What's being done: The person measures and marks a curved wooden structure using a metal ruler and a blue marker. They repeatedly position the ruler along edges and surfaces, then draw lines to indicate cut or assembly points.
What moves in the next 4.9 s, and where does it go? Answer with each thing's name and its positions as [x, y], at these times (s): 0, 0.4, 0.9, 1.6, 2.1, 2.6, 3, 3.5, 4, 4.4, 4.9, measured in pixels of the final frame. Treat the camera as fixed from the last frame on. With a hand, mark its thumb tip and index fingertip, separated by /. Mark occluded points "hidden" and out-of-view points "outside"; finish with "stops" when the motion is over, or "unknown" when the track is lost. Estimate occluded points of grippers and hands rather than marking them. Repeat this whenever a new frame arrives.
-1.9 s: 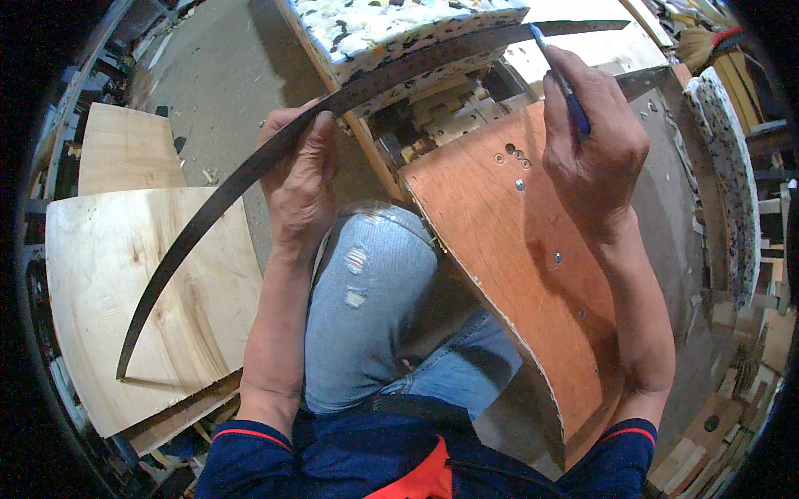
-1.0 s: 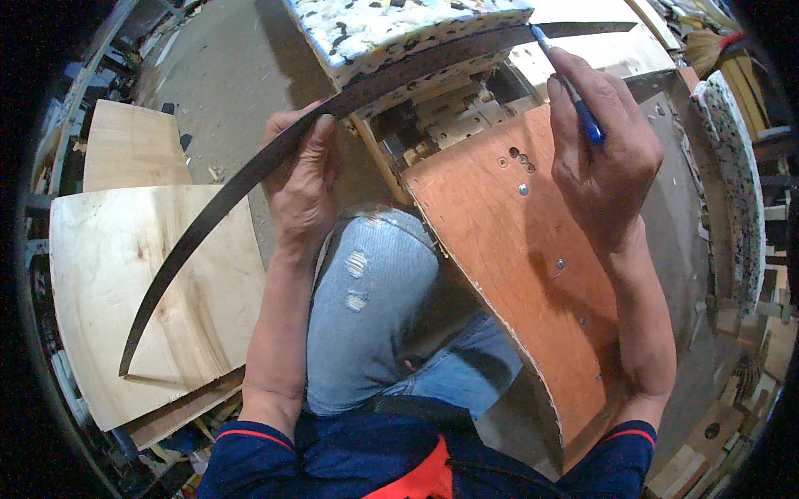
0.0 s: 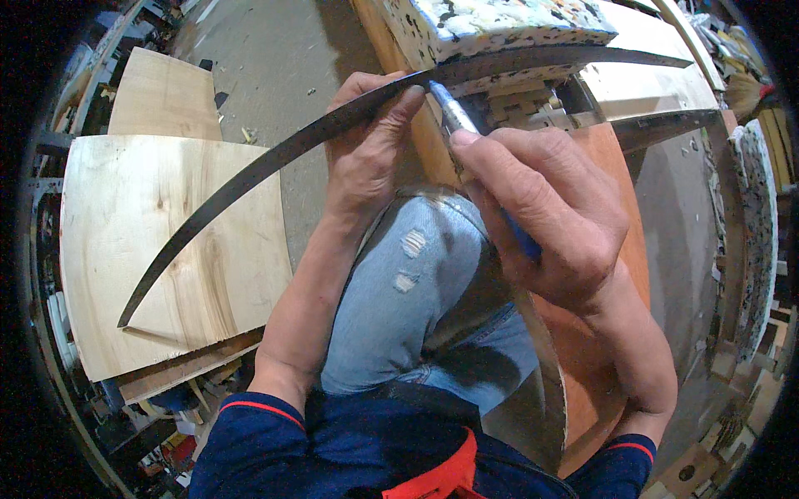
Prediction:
long steel ruler: [393, 91] [396, 90] [401, 86] [393, 97] [279, 119] outside outside outside hidden hidden outside
blue marker pen: [484, 168] [517, 130] [652, 100] [531, 192] [682, 230] [668, 254] [653, 267] [639, 274] [663, 204] outside outside
left hand: [417, 95]/[409, 87] [416, 95]/[408, 88] [406, 97]/[402, 89] [409, 104]/[404, 98] [331, 100]/[332, 97] outside outside unknown
right hand: [486, 169]/[470, 135] [515, 148]/[498, 100] [654, 110]/[644, 81] [542, 201]/[534, 162] [672, 234]/[687, 199] [657, 261]/[667, 234] [644, 268]/[653, 250] [636, 270]/[638, 261] [656, 200]/[655, 190] outside outside

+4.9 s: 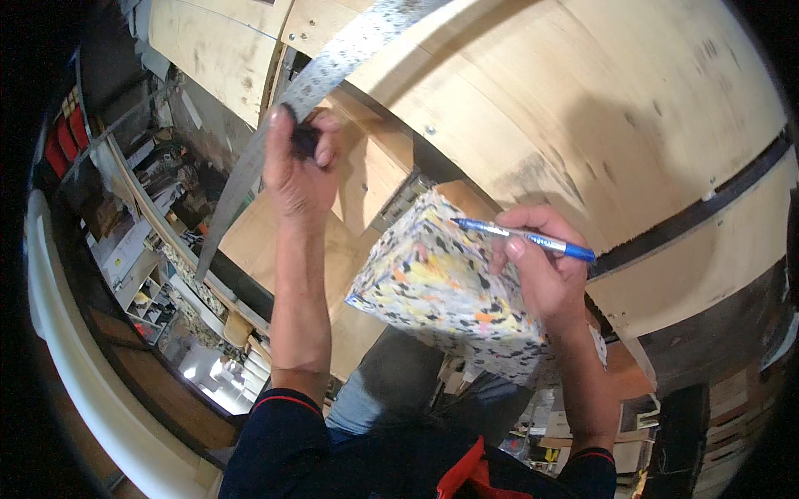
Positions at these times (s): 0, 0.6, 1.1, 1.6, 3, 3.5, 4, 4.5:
long steel ruler: [285, 112] [296, 102] [297, 101] [299, 96] [305, 98] [334, 92] [326, 101] [272, 80]
blue marker pen: [524, 238] [519, 225] [510, 227] [514, 228] [525, 214] [508, 244] [425, 290] [348, 295]
left hand: [267, 114]/[308, 105] [285, 101]/[321, 93] [276, 101]/[316, 98] [279, 101]/[314, 102] [292, 98]/[325, 97] [324, 81]/[350, 80] [321, 72]/[347, 76] [276, 79]/[285, 90]
right hand: [508, 242]/[501, 223] [508, 229]/[505, 215] [494, 231]/[493, 220] [493, 229]/[490, 225] [510, 209]/[506, 200] [490, 235]/[512, 224] [417, 278]/[445, 256] [354, 294]/[352, 277]

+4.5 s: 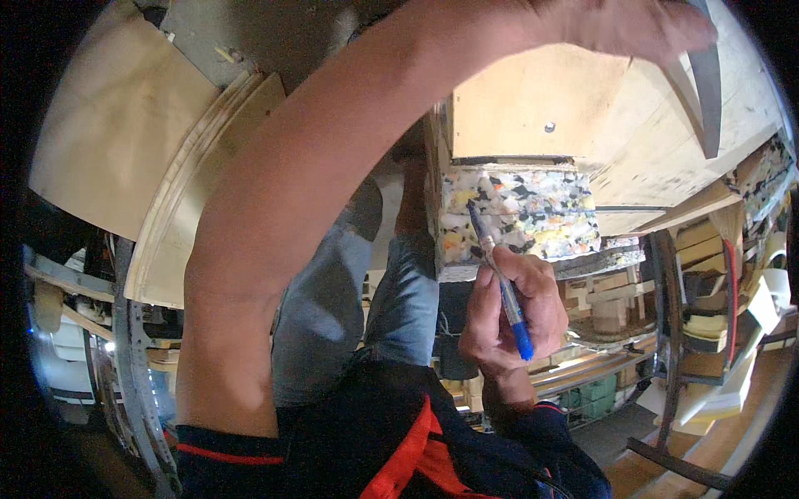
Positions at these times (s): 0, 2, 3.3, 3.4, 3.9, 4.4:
long steel ruler: [699, 31] hidden [706, 29] [710, 46] [653, 1] [602, 265]
blue marker pen: [501, 281] [488, 261] [466, 268] [457, 259] [623, 338] [571, 282]
right hand: [494, 274]/[500, 255] [472, 245]/[479, 230] [458, 243]/[464, 230] [454, 241]/[459, 228] [607, 327]/[634, 315] [550, 277]/[579, 276]

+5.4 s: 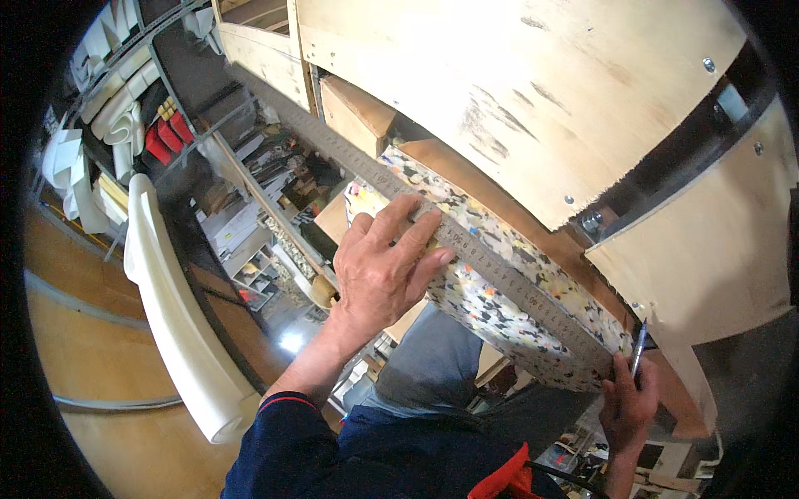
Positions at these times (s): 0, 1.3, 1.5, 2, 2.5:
long steel ruler: [418, 210] [513, 293] [515, 302] [520, 291] [510, 288]
blue marker pen: [638, 352] [635, 412] [631, 417] [632, 404] [629, 402]
left hand: [442, 252]/[437, 215] [406, 225]/[402, 198] [403, 226]/[399, 198] [400, 211]/[399, 187] unknown
right hand: [604, 382]/[618, 357] [607, 420]/[626, 401] [603, 424]/[622, 408] [605, 410]/[623, 395] [601, 410]/[621, 393]

